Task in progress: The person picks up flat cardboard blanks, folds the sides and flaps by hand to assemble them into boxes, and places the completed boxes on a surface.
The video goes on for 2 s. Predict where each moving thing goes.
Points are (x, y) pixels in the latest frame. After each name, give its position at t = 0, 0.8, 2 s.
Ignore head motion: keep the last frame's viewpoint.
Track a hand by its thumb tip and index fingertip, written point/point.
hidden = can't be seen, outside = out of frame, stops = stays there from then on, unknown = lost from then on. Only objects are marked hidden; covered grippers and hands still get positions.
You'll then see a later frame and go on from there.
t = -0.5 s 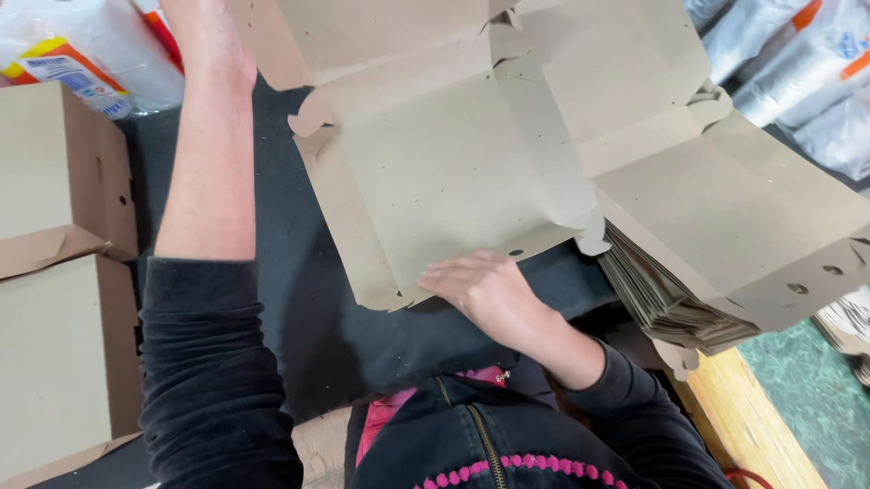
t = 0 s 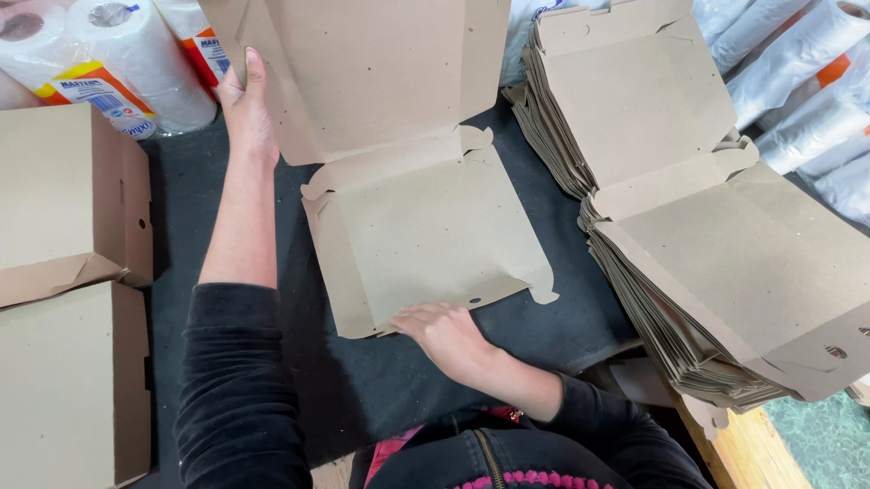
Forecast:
left hand: (249, 48)/(253, 80) (438, 369)/(447, 356) (454, 327)/(438, 301)
right hand: (408, 331)/(392, 323) (561, 276)/(532, 267) (502, 278)/(515, 283)

